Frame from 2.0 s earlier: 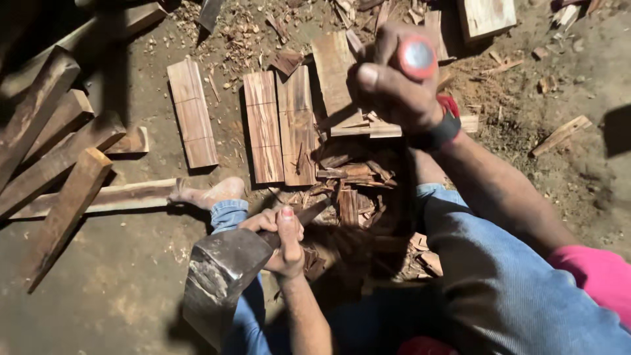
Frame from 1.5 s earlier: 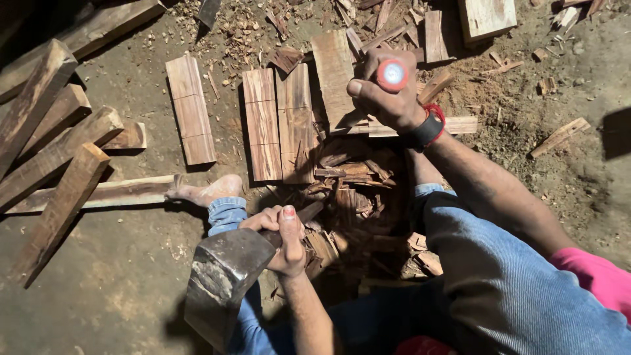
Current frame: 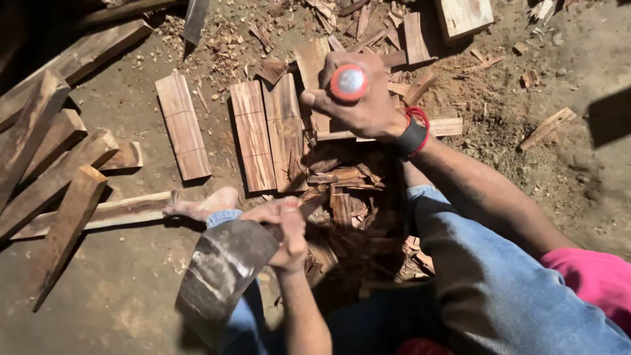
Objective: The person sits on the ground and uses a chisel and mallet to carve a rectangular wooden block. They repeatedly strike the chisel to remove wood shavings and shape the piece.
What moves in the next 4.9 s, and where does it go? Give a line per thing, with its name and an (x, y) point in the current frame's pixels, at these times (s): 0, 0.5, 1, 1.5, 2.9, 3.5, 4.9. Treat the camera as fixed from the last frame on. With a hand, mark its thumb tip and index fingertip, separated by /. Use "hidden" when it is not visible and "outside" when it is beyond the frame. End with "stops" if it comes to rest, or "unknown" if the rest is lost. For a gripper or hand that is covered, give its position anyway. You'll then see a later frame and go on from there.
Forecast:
steel adze with dark wooden handle: (235, 256) (237, 260) (234, 267) (229, 270) (288, 173) (221, 263) (270, 174)
chisel with orange handle: (348, 85) (351, 84) (351, 83) (344, 84) hidden (410, 75) (331, 118)
left hand: (284, 205)/(269, 214) (284, 209)/(266, 218) (283, 212)/(264, 221) (280, 214)/(263, 225) (311, 184)/(302, 191) (275, 214)/(269, 226) (289, 170)/(276, 168)
right hand: (308, 98)/(337, 97) (315, 96)/(339, 96) (322, 94)/(340, 94) (311, 97)/(333, 97) (319, 147)/(315, 122) (366, 89)/(379, 96) (307, 128)/(312, 113)

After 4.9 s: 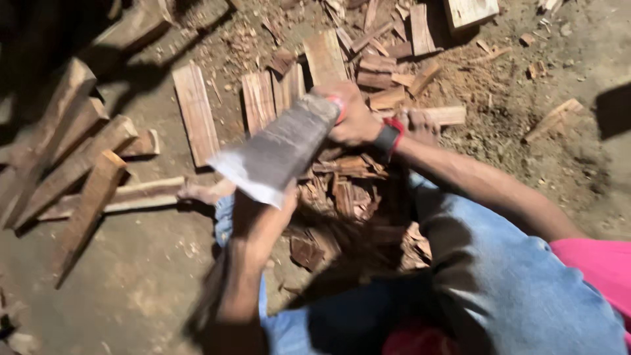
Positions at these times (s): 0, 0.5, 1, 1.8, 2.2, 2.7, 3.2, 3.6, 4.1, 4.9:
steel adze with dark wooden handle: (276, 160) (237, 255) (237, 264) (272, 157) (227, 242) (258, 255) (259, 259) (281, 248) (292, 135) (310, 145)
chisel with orange handle: (337, 108) (404, 87) (379, 95) (330, 115) (360, 57) (380, 59) stops
notched rectangular wooden block: (396, 119) (396, 119) (396, 119) (396, 119) (396, 119) (397, 118) (400, 108) (401, 114) (392, 125) (411, 100)
left hand: (294, 156)/(282, 154) (291, 196)/(284, 216) (271, 222)/(256, 232) (276, 183)/(260, 172) (282, 194)/(262, 199) (295, 204)/(277, 210) (297, 200)/(279, 207) (309, 195)/(305, 197) (310, 166)/(305, 171) (317, 192)/(329, 193)
right hand: (314, 118)/(319, 104) (377, 87)/(392, 96) (350, 103)/(369, 102) (319, 125)/(316, 106) (331, 65)/(347, 59) (380, 118)/(377, 94) (392, 127)/(383, 80) (393, 111)/(380, 91) (380, 132)/(360, 124) (393, 109)/(400, 71)

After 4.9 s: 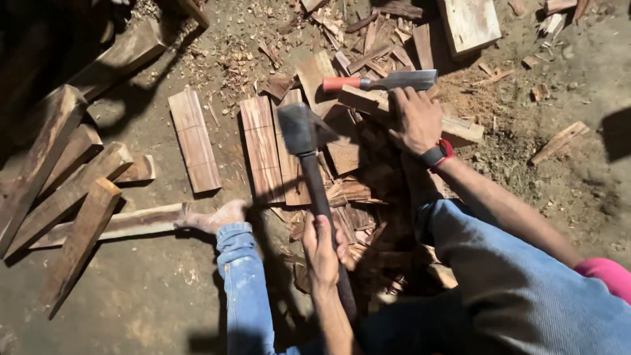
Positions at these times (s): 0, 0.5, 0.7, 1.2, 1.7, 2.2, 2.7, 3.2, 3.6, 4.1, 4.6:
steel adze with dark wooden handle: (311, 168) (326, 160) (324, 161) (325, 178) (304, 163) (318, 141) (298, 143) (308, 152) (336, 152) (318, 143) (230, 125)
notched rectangular wooden block: (410, 115) (415, 106) (411, 110) (404, 133) stops
left hand: (320, 216)/(332, 216) (336, 194)/(347, 204) (335, 198)/(347, 208) (337, 217)/(349, 227) (325, 220)/(334, 222) (340, 202)/(345, 203) (324, 205)/(334, 204) (330, 204)/(337, 205) (348, 198)/(354, 202) (332, 198)/(343, 203) (294, 211)/(312, 204)
right hand: (392, 125)/(398, 88) (394, 122)/(404, 82) (391, 122)/(398, 85) (394, 132)/(380, 109) (392, 128)/(388, 117) (398, 131)/(385, 116) (395, 129)/(380, 116) (397, 136)/(381, 116) (398, 131)/(383, 115) (392, 138)/(386, 120) (392, 148)/(388, 121)

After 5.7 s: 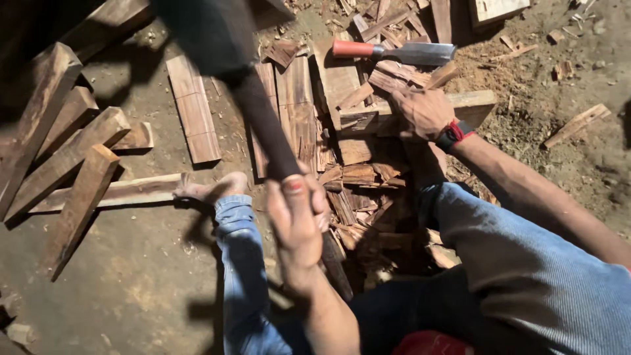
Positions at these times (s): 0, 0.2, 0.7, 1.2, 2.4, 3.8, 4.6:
steel adze with dark wooden handle: (245, 87) (334, 146) (336, 146) (334, 133) (297, 100) (334, 137) (331, 153)
notched rectangular wooden block: (415, 113) (412, 112) (414, 112) (411, 99) (409, 116) (408, 110) (404, 107)
left hand: (299, 184)/(317, 184) (340, 180)/(347, 188) (347, 189)/(354, 190) (346, 175)/(351, 180) (330, 197)/(343, 189) (348, 171)/(357, 178) (346, 198)/(350, 201)
right hand: (403, 127)/(399, 93) (398, 117)/(391, 90) (397, 129)/(410, 100) (398, 114)/(402, 93) (396, 130)/(395, 93) (394, 125)/(394, 98) (397, 114)/(401, 98)

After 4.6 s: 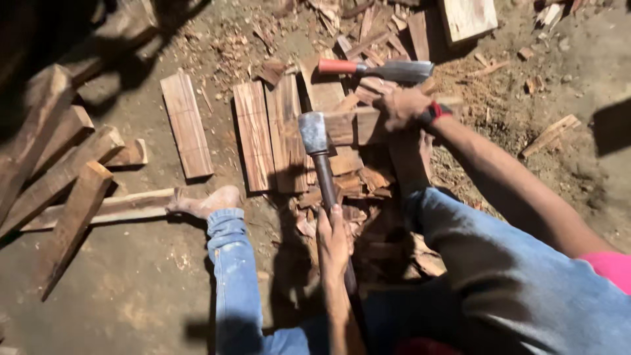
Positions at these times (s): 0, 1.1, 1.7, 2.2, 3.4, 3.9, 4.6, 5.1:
steel adze with dark wooden handle: (322, 166) (296, 148) (274, 117) (273, 115) (326, 133) (340, 145) (311, 130) (345, 133)
left hand: (337, 209)/(342, 213) (319, 201)/(331, 205) (307, 193)/(317, 193) (308, 195)/(321, 193) (338, 176)/(343, 186) (352, 190)/(354, 185) (331, 183)/(339, 189) (355, 183)/(359, 190)
right hand: (385, 127)/(389, 112) (391, 135)/(404, 118) (393, 139)/(406, 118) (391, 141)/(408, 118) (385, 140)/(406, 122) (384, 141)/(391, 114) (385, 137)/(392, 113) (388, 129)/(399, 119)

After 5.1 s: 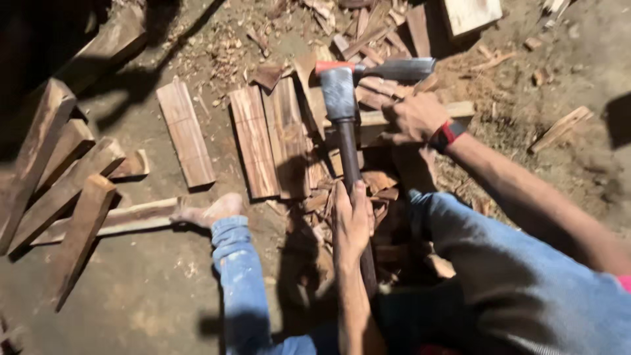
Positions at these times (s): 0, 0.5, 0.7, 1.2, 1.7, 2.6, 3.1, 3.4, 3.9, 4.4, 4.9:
steel adze with dark wooden handle: (346, 133) (274, 120) (337, 138) (332, 137) (318, 129) (256, 105) (267, 107) (336, 133) (336, 141) (344, 143) (300, 128)
left hand: (359, 184)/(363, 190) (318, 201)/(332, 201) (344, 182)/(352, 190) (343, 189)/(350, 189) (338, 186)/(346, 191) (309, 204)/(323, 201) (315, 200)/(328, 203) (349, 176)/(356, 184) (348, 181)/(354, 192) (353, 186)/(358, 186) (323, 199)/(334, 197)
right hand: (390, 125)/(401, 115) (387, 141)/(404, 118) (386, 140)/(396, 115) (385, 136)/(397, 111) (386, 134)/(402, 112) (393, 130)/(405, 117) (387, 138)/(402, 116) (385, 137)/(404, 116) (382, 137)/(385, 104) (386, 137)/(391, 109) (387, 145)/(401, 117)

